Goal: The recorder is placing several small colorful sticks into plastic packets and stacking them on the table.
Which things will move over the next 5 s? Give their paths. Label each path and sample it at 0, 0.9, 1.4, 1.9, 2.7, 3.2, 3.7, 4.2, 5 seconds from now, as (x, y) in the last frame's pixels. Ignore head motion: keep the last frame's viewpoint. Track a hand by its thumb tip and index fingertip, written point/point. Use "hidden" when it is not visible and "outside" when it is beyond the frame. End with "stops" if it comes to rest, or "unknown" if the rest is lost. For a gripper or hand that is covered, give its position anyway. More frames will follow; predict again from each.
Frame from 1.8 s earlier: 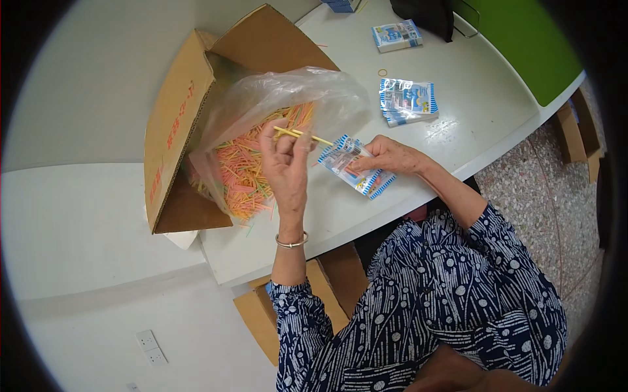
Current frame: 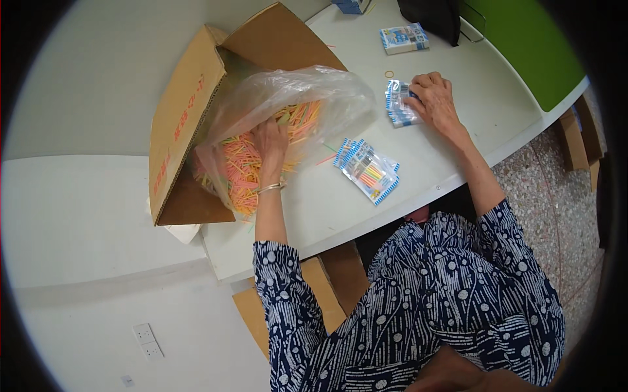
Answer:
blue and white plastic packet: (410, 100) (412, 96) (415, 92) (361, 128) (361, 152) (361, 153) (362, 152) (346, 144) (353, 156)
bunch of colorful sticks: hidden hidden (278, 125) (301, 131) (315, 128) (321, 133) (325, 128) (334, 133) hidden
left hand: (287, 123)/(278, 115) (277, 118)/(268, 114) (255, 119)/(262, 113) (292, 118)/(300, 118) (314, 117)/(328, 119) (322, 124)/(333, 126) (325, 119)/(338, 124) (337, 134)/(317, 110) (346, 147)/(335, 123)
right hand: (411, 102)/(414, 89) (414, 91)/(419, 79) (421, 85)/(427, 81) (363, 126)/(364, 130) (361, 153)/(355, 153) (361, 153)/(353, 153) (361, 151)/(354, 153) (355, 128)/(345, 142) (357, 167)/(356, 166)

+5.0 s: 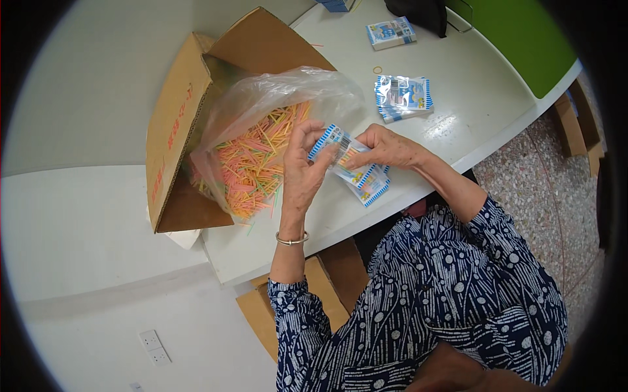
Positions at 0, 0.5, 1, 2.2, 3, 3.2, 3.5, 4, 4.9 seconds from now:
blue and white plastic packet: (342, 156) (356, 172) (353, 186) stops
blue and white plastic packet: (403, 95) (403, 95) (403, 95) (401, 93) (295, 129) (287, 134) (289, 134) (302, 147) (316, 150)
left hand: (334, 147)/(322, 124) (349, 160)/(345, 148) (298, 134)/(288, 121) (266, 118)/(263, 118) (268, 127)/(275, 119) (270, 126)/(278, 118) (270, 122)/(275, 116) (267, 122)/(272, 122) (266, 131)/(272, 126)
right hand: (348, 166)/(347, 165) (358, 176)/(364, 180) (403, 96)/(409, 80) (411, 83)/(411, 78) (312, 119)/(304, 121) (298, 124)/(292, 125) (294, 127)/(289, 129) (303, 141)/(306, 138) (313, 145)/(320, 145)

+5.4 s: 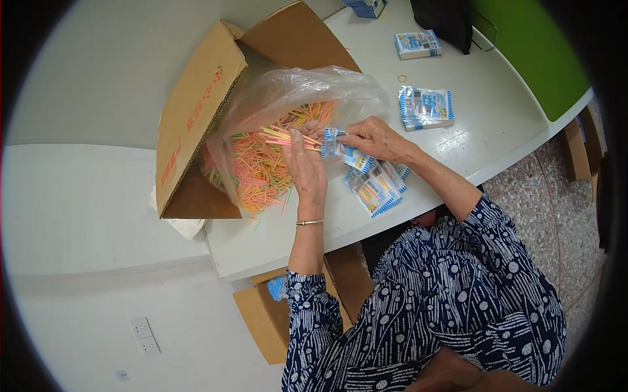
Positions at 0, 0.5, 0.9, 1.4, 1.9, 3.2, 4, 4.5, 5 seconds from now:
blue and white plastic packet: (348, 151) (356, 152) (359, 154) (361, 160) (328, 138) (324, 138) (339, 135) (341, 145) (352, 163)
bunch of colorful sticks: (293, 139) (293, 133) (299, 137) (312, 141) (320, 139) hidden hidden hidden hidden
left hand: (293, 129)/(298, 122) (292, 123)/(302, 117) (303, 128)/(314, 122) (325, 138)/(338, 136) (302, 124)/(310, 116) (303, 96)/(320, 98) (333, 140)/(321, 115) (345, 140)/(330, 118) (355, 155)/(345, 140)
right hand: (345, 140)/(355, 145) (352, 149)/(355, 159) (355, 150)/(362, 163) (358, 155)/(370, 161) (328, 133)/(340, 141) (321, 130)/(325, 138) (346, 152)/(344, 153) (348, 163)/(348, 165) (369, 160)/(374, 157)

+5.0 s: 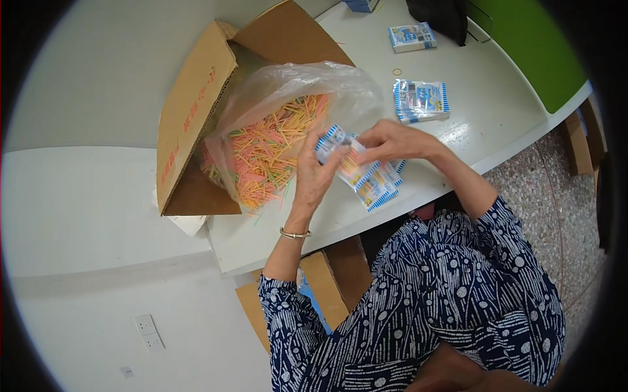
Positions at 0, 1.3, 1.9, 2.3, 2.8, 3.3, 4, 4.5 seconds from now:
blue and white plastic packet: (347, 158) (354, 177) stops
blue and white plastic packet: (421, 98) (421, 98) (417, 87) (418, 73) (427, 43) (365, 114) (313, 114) (312, 113)
left hand: (349, 150)/(338, 135) (294, 127)/(290, 117) (277, 114)/(272, 108) (275, 112)/(269, 104) (267, 111)/(273, 105) (263, 114)/(268, 108) (295, 115)/(298, 108) (291, 115)/(290, 110)
right hand: (363, 155)/(368, 152) (425, 91)/(428, 82) (428, 81)/(427, 74) (428, 72)/(420, 59) (435, 49)/(433, 39) (364, 113)/(364, 120) (317, 106)/(309, 107) (310, 108)/(306, 105)

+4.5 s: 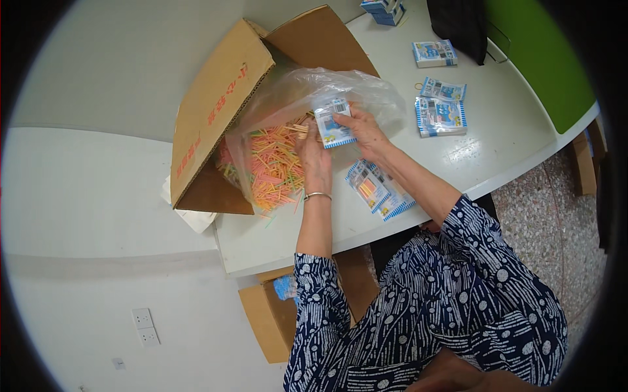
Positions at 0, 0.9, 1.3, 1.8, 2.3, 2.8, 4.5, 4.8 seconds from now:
blue and white plastic packet: (335, 121) (346, 132) (347, 130) (349, 135) (351, 140) (350, 137) (360, 150) (361, 153)
bunch of orange and yellow sticks: (298, 128) (308, 130) (312, 131) (313, 125) (319, 127) (309, 128) (310, 130) (309, 135)
left hand: (312, 121)/(311, 116) (312, 118)/(315, 119) (318, 120)/(320, 119) (330, 128)/(326, 126) (330, 132)/(327, 131) (323, 125)/(325, 129) (312, 120)/(320, 119) (308, 126)/(317, 122)
right hand: (334, 115)/(329, 112) (346, 131)/(335, 125) (347, 129)/(339, 126) (347, 135)/(339, 131) (348, 132)/(353, 130) (351, 128)/(353, 130) (361, 146)/(358, 151) (364, 148)/(360, 153)

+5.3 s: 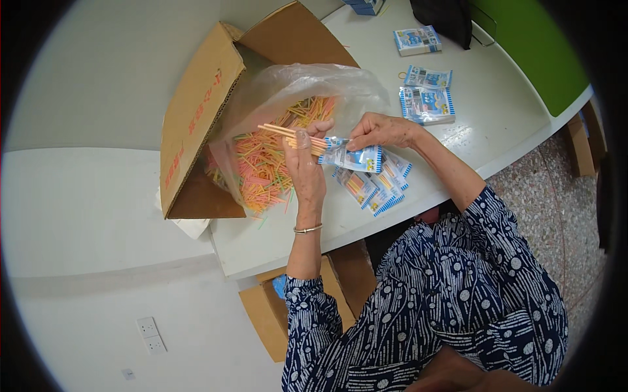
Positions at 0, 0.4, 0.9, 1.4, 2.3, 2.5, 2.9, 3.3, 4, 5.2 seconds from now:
blue and white plastic packet: (351, 155) (351, 153) (341, 144) (347, 149) (350, 179) (351, 188) stops
bunch of orange and yellow sticks: (296, 138) (303, 132) (308, 131) (343, 151) hidden hidden hidden hidden hidden hidden
blue and white plastic packet: (427, 103) (427, 103) (427, 103) (427, 103) (427, 103) (427, 103) (427, 103) (422, 103) (425, 99) (344, 143)
left hand: (301, 130)/(310, 126) (311, 129)/(322, 126) (313, 126)/(315, 120) (324, 122)/(330, 112) (347, 173)/(341, 154) (324, 161)/(321, 149) (300, 130)/(292, 119) (299, 128)/(292, 115) (284, 117)/(282, 113) (278, 118)/(280, 114)
right hand: (351, 149)/(349, 154) (348, 147)/(346, 152) (342, 137)/(338, 142) (341, 138)/(336, 143) (358, 177)/(364, 170) (393, 119)/(395, 103) (415, 109)/(417, 93) (421, 97)/(424, 86) (420, 101)/(427, 92) (340, 137)/(348, 140)

